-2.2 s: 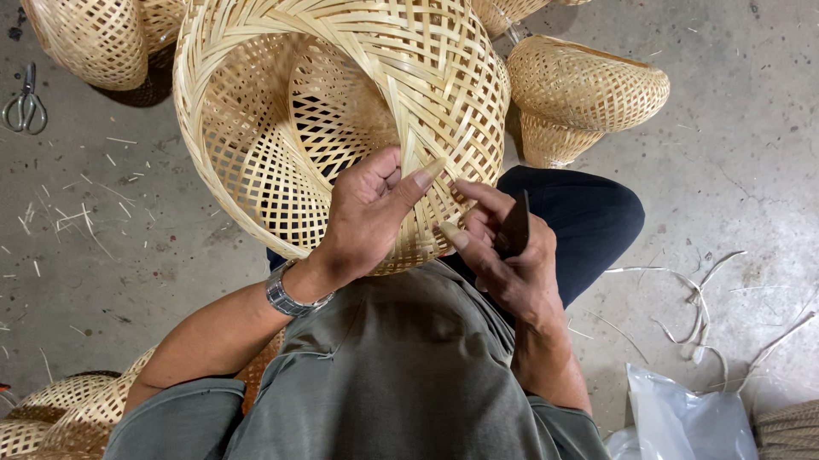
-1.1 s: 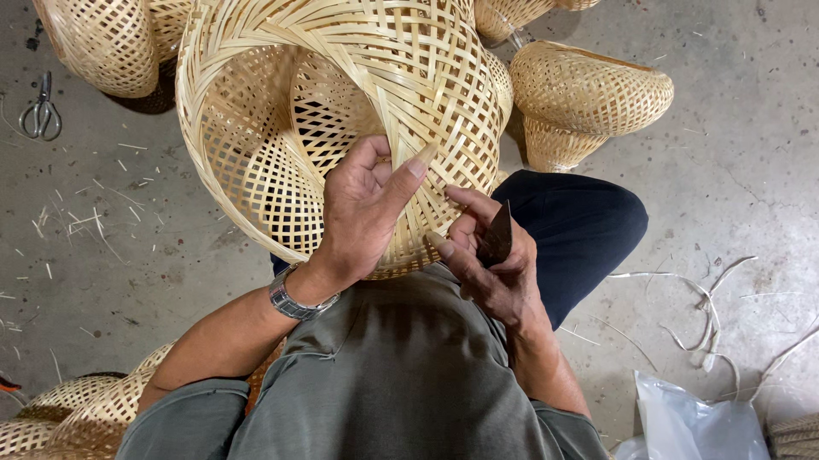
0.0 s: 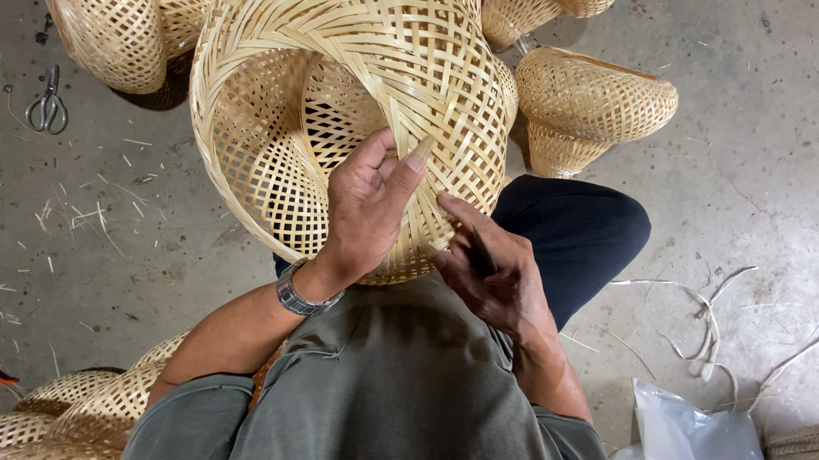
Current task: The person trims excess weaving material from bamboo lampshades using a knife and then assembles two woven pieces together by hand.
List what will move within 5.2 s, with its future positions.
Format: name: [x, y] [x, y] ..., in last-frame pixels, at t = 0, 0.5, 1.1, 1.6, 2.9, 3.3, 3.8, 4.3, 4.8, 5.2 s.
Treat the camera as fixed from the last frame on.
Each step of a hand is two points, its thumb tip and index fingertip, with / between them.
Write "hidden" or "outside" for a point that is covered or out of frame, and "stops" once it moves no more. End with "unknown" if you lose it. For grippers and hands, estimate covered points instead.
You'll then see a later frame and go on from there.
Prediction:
woven bamboo lampshade: [351, 134] [350, 133] [349, 136] [316, 68] [275, 101] [275, 103] [278, 101] [272, 96] [317, 96] [339, 87]
wooden-handled knife: [481, 253] [493, 247] [494, 233] [507, 212] [433, 223] [440, 214] [438, 216] [459, 210] [504, 158] [516, 155]
left hand: [418, 157]/[431, 129] [418, 167]/[431, 137] [410, 153]/[430, 148] [418, 140]/[426, 96] [353, 127]/[360, 131] [350, 129]/[354, 142] [360, 134]/[354, 142] [367, 149]/[366, 166] [267, 148]/[206, 102] [185, 149]/[183, 93]
right hand: [436, 254]/[448, 193] [440, 256]/[453, 189] [438, 246]/[453, 178] [469, 202]/[513, 129] [384, 216]/[405, 169] [379, 217]/[393, 170] [379, 216]/[395, 163] [401, 204]/[424, 157] [435, 153]/[480, 78] [463, 151]/[496, 78]

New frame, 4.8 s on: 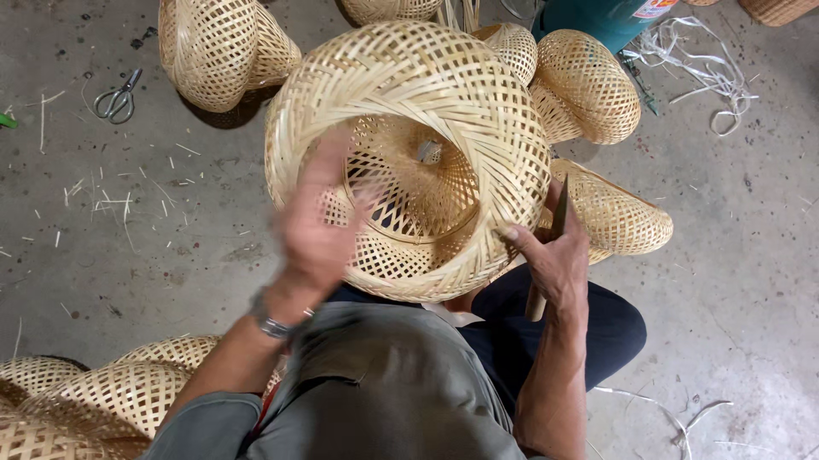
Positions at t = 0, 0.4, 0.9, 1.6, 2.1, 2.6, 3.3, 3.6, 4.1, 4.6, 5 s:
woven bamboo lampshade: [409, 160] [427, 157] [477, 166] [505, 164] [518, 159] [528, 140] [529, 130] [529, 129] [534, 145] [530, 111] [517, 95]
wooden-handled knife: [552, 243] [556, 243] [592, 254] [596, 250] [595, 247] [644, 248] [485, 233] [517, 252] [597, 286] [617, 263] [688, 263]
left hand: [377, 192]/[345, 148] [301, 176]/[295, 130] [394, 159]/[366, 96] [440, 167]/[389, 92] [460, 175]/[395, 90] [444, 143]/[386, 84] [458, 160]/[380, 85] [454, 164]/[386, 86] [423, 130]/[425, 95] [416, 140]/[445, 129] [453, 159]/[475, 157]
right hand: [499, 226]/[539, 177] [515, 230]/[548, 179] [577, 207]/[584, 190] [593, 209]/[590, 204] [585, 212]/[592, 188] [602, 215]/[658, 202] [466, 238]/[477, 209] [502, 242]/[520, 214] [623, 239]/[605, 244] [651, 228]/[633, 204] [641, 238]/[705, 208]

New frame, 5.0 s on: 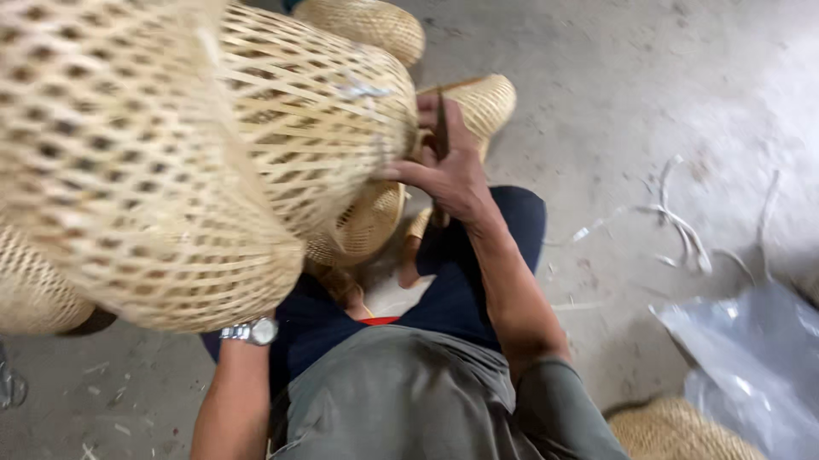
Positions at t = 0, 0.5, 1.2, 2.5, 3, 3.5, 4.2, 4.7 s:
woven bamboo lampshade: [192, 147] [588, 205] outside hidden hidden hidden hidden hidden
wooden-handled knife: [442, 153] hidden hidden hidden [617, 284] [459, 228] [446, 222] [440, 236]
woven bamboo lampshade: [358, 222] [358, 222] [358, 222] [358, 222] [340, 185] [306, 156] [341, 174] [341, 166]
left hand: [223, 224]/[255, 197] [320, 191]/[337, 202] [324, 215]/[344, 218] [350, 207]/[336, 194] [337, 202]/[271, 175] [227, 183]/[211, 161] [229, 191]/[238, 165] [237, 189]/[232, 172]
right hand: [387, 169]/[417, 100] [615, 286]/[662, 282] outside [554, 387]/[562, 402] [593, 257]/[584, 256] [438, 191]/[437, 184] [445, 176]/[428, 187] [446, 172]/[426, 183]

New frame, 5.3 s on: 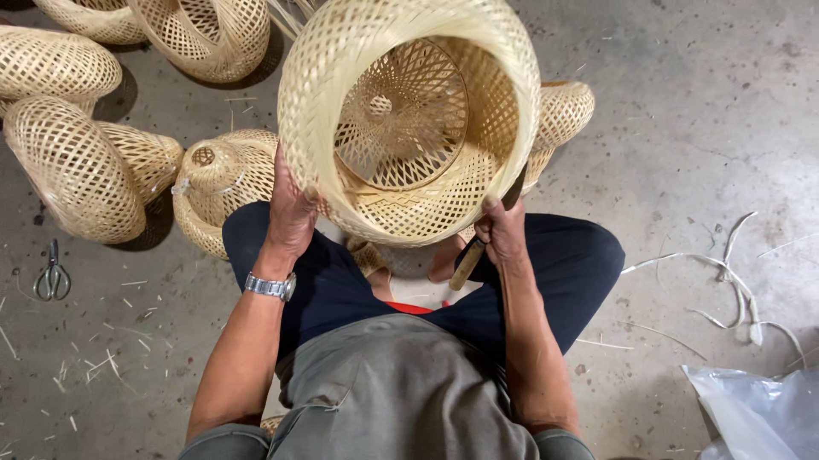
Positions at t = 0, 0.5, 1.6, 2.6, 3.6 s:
wooden-handled knife: [489, 230] [493, 238] [513, 195] [510, 194] [524, 173]
woven bamboo lampshade: [409, 118] [391, 124] [358, 125] [374, 156] [381, 149]
left hand: [318, 195]/[294, 127] [298, 188]/[291, 148] [281, 206]/[310, 186] [266, 201]/[294, 176] [278, 206]/[293, 180]
right hand: [490, 194]/[486, 191] [485, 205]/[490, 191] [487, 172]/[500, 151] [469, 172]/[475, 139] [506, 132]/[504, 131]

